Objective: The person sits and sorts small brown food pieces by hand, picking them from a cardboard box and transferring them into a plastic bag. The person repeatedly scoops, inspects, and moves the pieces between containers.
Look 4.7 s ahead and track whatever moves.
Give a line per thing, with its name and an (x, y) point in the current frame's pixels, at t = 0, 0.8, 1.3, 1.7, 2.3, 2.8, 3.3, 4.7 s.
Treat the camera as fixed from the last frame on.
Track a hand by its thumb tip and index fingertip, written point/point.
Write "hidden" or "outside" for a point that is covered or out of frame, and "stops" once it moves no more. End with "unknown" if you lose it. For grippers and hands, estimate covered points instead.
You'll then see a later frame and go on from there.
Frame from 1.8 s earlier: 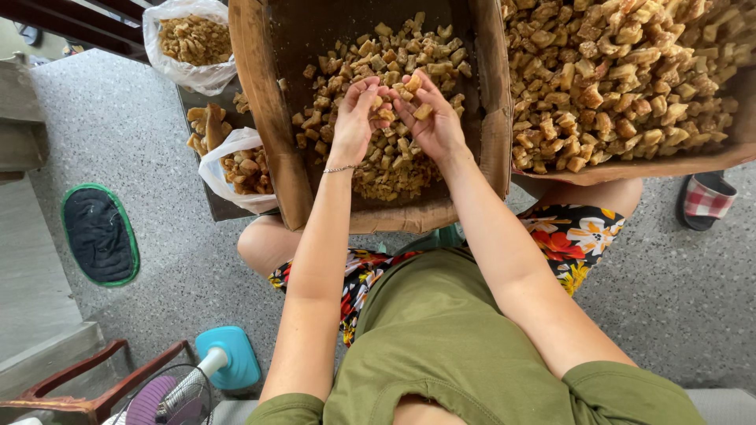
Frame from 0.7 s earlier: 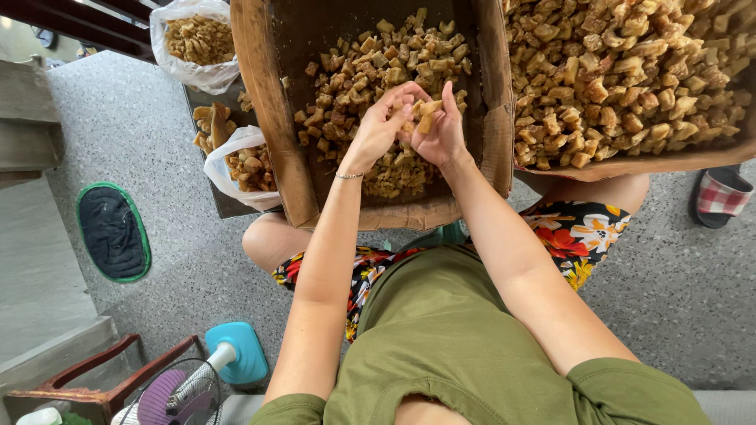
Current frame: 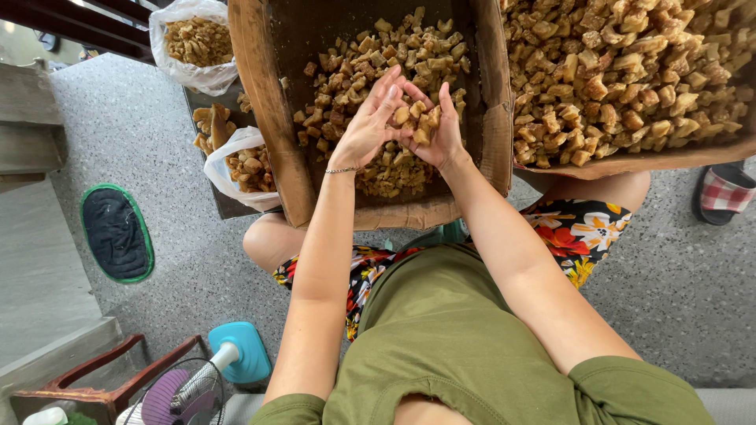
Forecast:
handful of brown fried food pieces: (417, 119) (450, 103) (418, 113) (427, 110) (420, 112) (424, 109) (527, 14) hidden
left hand: (387, 88)/(393, 68) (400, 110)/(398, 80) (399, 97)/(401, 74) (406, 102)/(416, 74) (401, 76)/(407, 63) (349, 119)/(345, 105) (331, 137)/(324, 126) (329, 132)/(319, 108)
right hand: (449, 84)/(406, 82) (488, 77)/(458, 68) (449, 79)/(411, 80) (453, 78)/(422, 72) (444, 81)/(413, 76) (441, 82)/(417, 73) outside (433, 99)/(425, 95)

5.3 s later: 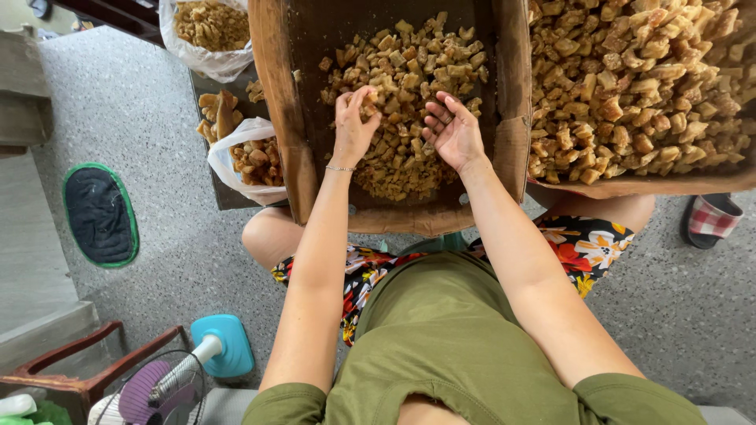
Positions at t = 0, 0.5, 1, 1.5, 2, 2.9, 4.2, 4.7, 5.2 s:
handful of brown fried food pieces: (367, 106) (432, 110) (444, 119) (445, 114) (459, 112) (446, 113) (446, 115) (451, 113) hidden
left hand: (382, 115)/(375, 85) (428, 122)/(428, 76) (436, 90)/(438, 76) (423, 80)/(432, 69) (383, 102)/(381, 77) (383, 92)/(388, 83) (428, 95)/(438, 70) (364, 137)/(363, 123) (359, 138)/(358, 124)
right hand: (451, 100)/(440, 94) (473, 86)/(437, 85) (481, 89)/(435, 81) (475, 87)/(432, 82) (482, 87)/(461, 84) (466, 91)/(446, 79) (462, 91)/(436, 81) (466, 91)/(452, 86) outside

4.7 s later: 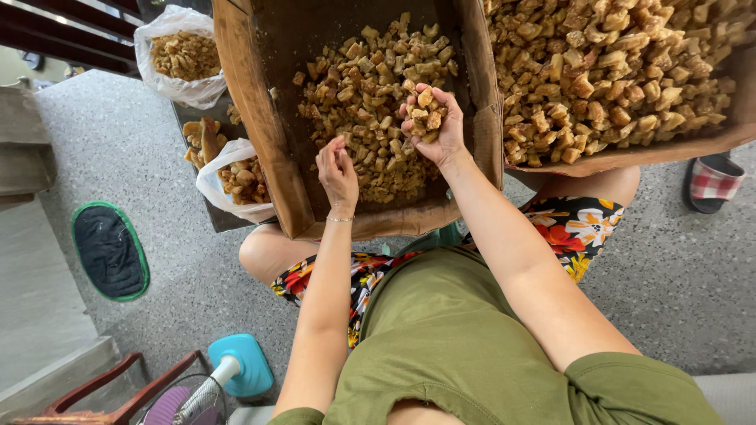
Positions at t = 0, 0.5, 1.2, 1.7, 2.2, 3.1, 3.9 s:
handful of brown fried food pieces: hidden hidden hidden hidden (355, 112) (432, 111) (415, 119)
left hand: (342, 147)/(339, 133) (339, 148)/(336, 134) (381, 99)/(340, 57) (366, 102)/(361, 82) (354, 116)/(354, 95) (406, 123)/(386, 88) (404, 111)/(419, 102)
right hand: (436, 90)/(422, 87) outside (424, 95)/(422, 90) (424, 98)/(419, 94) (422, 98)/(417, 92) (450, 82)/(437, 83) (441, 80)/(403, 81)

